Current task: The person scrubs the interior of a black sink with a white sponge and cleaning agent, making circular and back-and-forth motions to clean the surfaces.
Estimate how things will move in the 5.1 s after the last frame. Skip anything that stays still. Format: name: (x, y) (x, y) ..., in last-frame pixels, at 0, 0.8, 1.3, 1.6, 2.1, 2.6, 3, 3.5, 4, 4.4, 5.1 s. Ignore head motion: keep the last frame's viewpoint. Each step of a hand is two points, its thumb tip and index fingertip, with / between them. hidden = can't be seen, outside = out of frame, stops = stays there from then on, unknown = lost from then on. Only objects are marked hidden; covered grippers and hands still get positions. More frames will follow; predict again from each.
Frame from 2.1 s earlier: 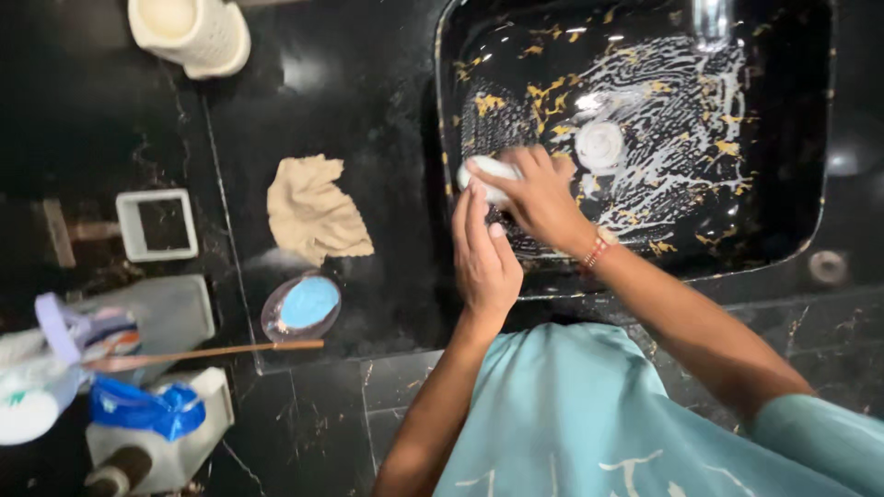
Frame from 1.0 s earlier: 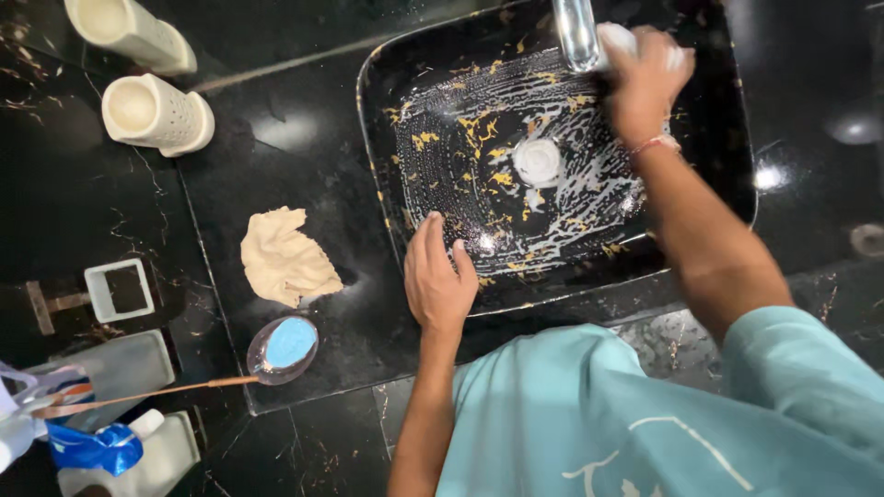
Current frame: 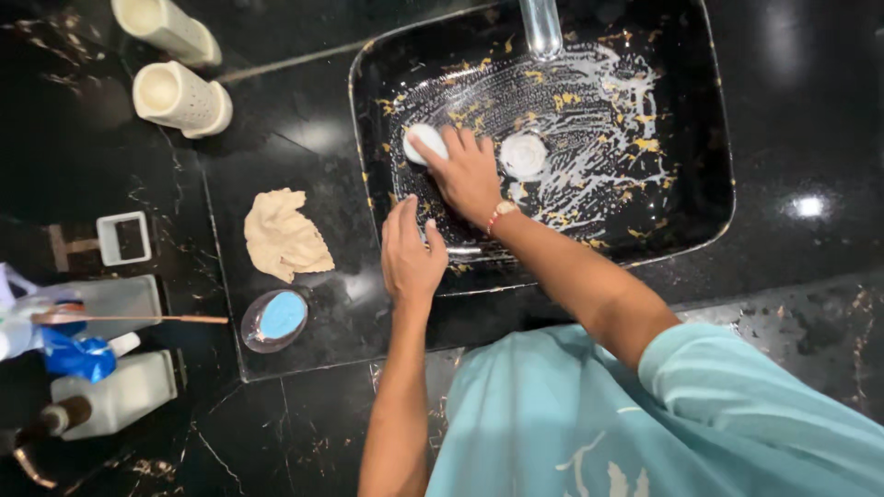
white oval scrubbing sponge: (428, 146) (480, 200) (484, 184) (496, 195) (477, 167) (428, 157) (452, 197) (485, 227) (472, 232) (538, 238) (568, 245)
left hand: (430, 223)/(412, 196) (465, 225)/(471, 187) (469, 209)/(476, 173) (468, 202)/(476, 167) (462, 189)/(471, 147) (436, 199)/(428, 153) (444, 229)/(445, 185) (472, 251)/(484, 213) (457, 254)/(471, 219) (515, 258)/(535, 224) (548, 264)/(579, 235)
right hand: (435, 172)/(419, 139) (593, 211)/(592, 206) (602, 215)/(600, 212) (598, 215)/(598, 215) (604, 214)/(602, 213) (607, 213)/(605, 213) (614, 212)/(612, 212) (670, 201)/(663, 192) (680, 193)/(667, 187) (678, 190)/(655, 184) (656, 139)/(664, 95)

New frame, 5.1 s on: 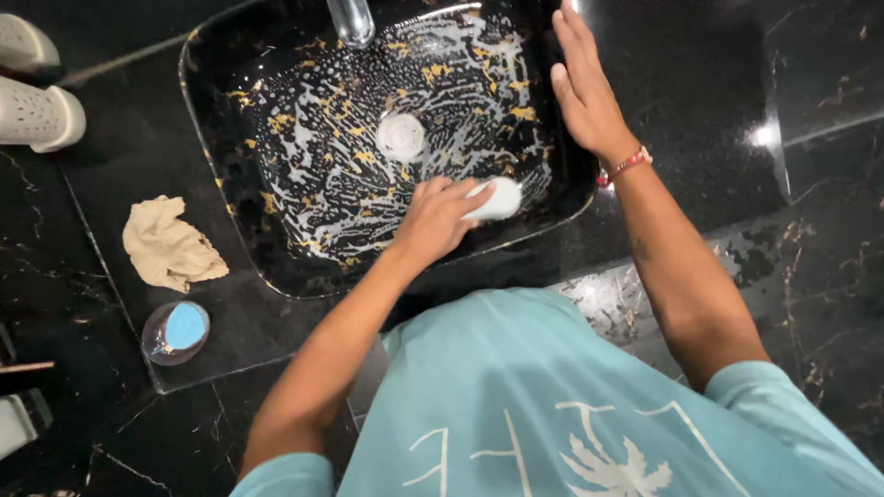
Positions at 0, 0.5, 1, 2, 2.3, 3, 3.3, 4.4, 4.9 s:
white oval scrubbing sponge: (490, 200) (529, 180) (489, 17) (413, 17) (506, 23) (532, 149) (500, 22) (519, 104) (515, 192)
left hand: (475, 224)/(498, 188) (504, 201)/(532, 167) (469, 49)/outside (409, 54)/(403, 11) (493, 58)/(513, 11) (511, 164)/(539, 139) (491, 49)/(504, 2) (488, 120)/(521, 88) (493, 209)/(524, 181)
right hand: (555, 70)/(557, 19) (562, 61)/(562, 9) (543, 70)/(558, 14) (542, 36)/outside (551, 41)/outside (554, 35)/outside (557, 31)/outside (568, 19)/outside (565, 28)/outside

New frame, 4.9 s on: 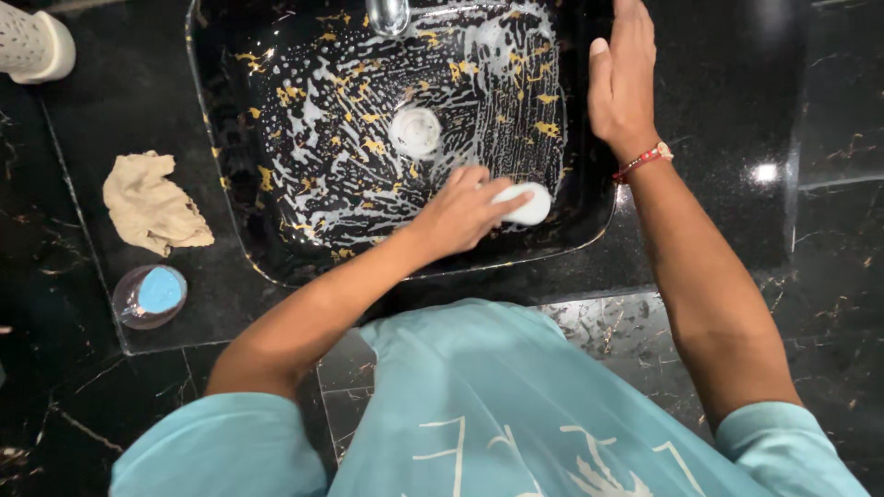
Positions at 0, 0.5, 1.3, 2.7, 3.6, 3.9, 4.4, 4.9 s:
white oval scrubbing sponge: (519, 204) (473, 4) outside (285, 38) (279, 130) (305, 171) (337, 225) (296, 242)
left hand: (493, 217)/(531, 195) (456, 30)/outside (435, 25)/outside (311, 73)/(271, 28) (312, 151)/(264, 118) (357, 184)/(290, 163) (243, 230)/(196, 195) (226, 236)/(165, 211)
right hand: (599, 45)/outside (609, 40)/outside (589, 35)/outside (591, 26)/outside (598, 18)/outside (467, 121)/(459, 87) (370, 235)/(321, 211) (328, 253)/(277, 229)

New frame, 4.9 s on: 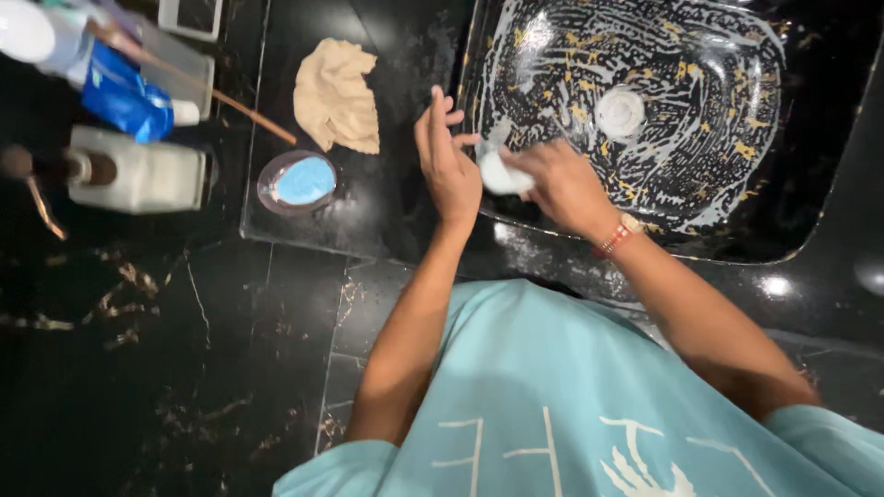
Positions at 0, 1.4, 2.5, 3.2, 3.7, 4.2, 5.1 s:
white oval scrubbing sponge: (508, 173) (543, 182) (498, 149) (513, 149) (571, 6) outside (667, 7)
left hand: (453, 139)/(437, 87) (459, 144)/(450, 89) (470, 144)/(470, 97) (473, 145)/(473, 94) (469, 56)/(487, 13) (462, 46)/outside (486, 56)/(502, 9)
right hand: (528, 196)/(504, 152) (557, 197)/(526, 159) (517, 161)/(491, 129) (535, 168)/(511, 128) (567, 38)/outside (572, 12)/outside (641, 30)/outside

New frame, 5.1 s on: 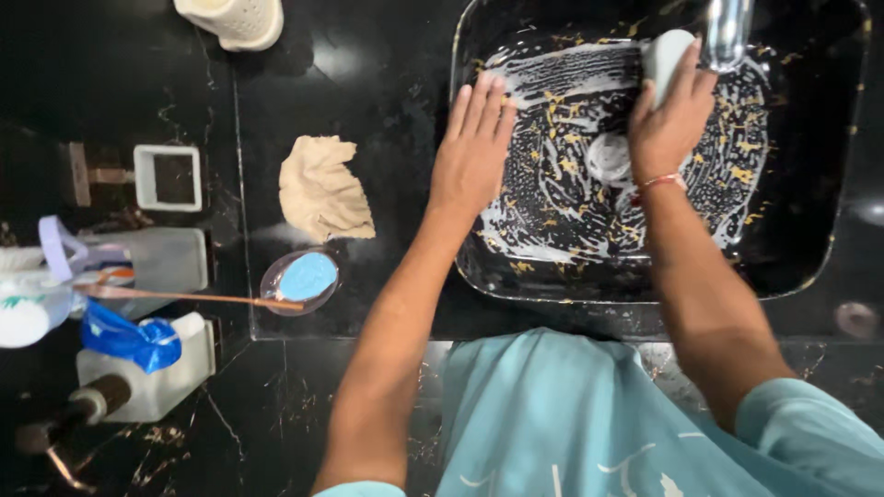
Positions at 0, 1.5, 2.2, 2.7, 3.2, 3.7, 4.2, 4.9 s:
white oval scrubbing sponge: (670, 65) (767, 77) (773, 141) (692, 57) (607, 58) (619, 83) (597, 149) (625, 146)
left hand: (498, 145)/(509, 100) (502, 134)/(507, 111) (505, 144)/(515, 110) (504, 142)/(511, 110) (497, 136)/(505, 107) (491, 135)/(504, 109) (487, 130)/(497, 106) (489, 128)/(496, 111)
right hand: (645, 88)/(691, 49) (735, 100)/(808, 52) (736, 171)/(807, 130) (654, 80)/(694, 66) (588, 94)/(629, 55) (594, 115)/(643, 80) (585, 181)/(611, 129) (606, 167)/(642, 130)

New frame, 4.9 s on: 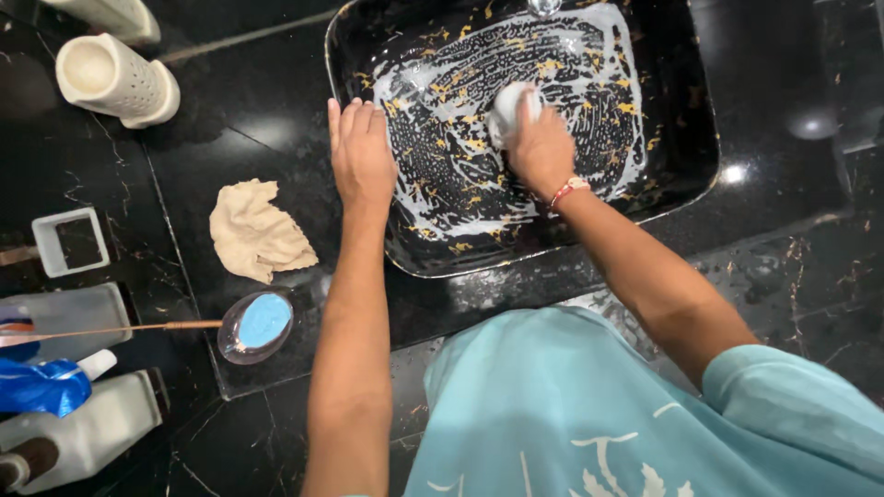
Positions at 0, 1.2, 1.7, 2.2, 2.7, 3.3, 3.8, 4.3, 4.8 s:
white oval scrubbing sponge: (518, 108) (497, 118) (510, 104) (509, 107) (522, 125) (531, 123) (536, 97) (505, 141) (487, 133)
left hand: (377, 129)/(378, 112) (374, 132)/(374, 112) (485, 221)/(478, 198) (493, 209)/(468, 190) (493, 200)/(466, 184) (492, 200)/(465, 182) (501, 209)/(478, 186) (504, 180)/(483, 128) (472, 167)/(480, 115)
right hand: (509, 132)/(527, 88) (504, 142)/(500, 94) (516, 129)/(513, 80) (519, 131)/(505, 83) (544, 161)/(523, 111) (546, 153)/(526, 109) (529, 126)/(542, 71) (589, 180)/(594, 160) (590, 180)/(593, 173)

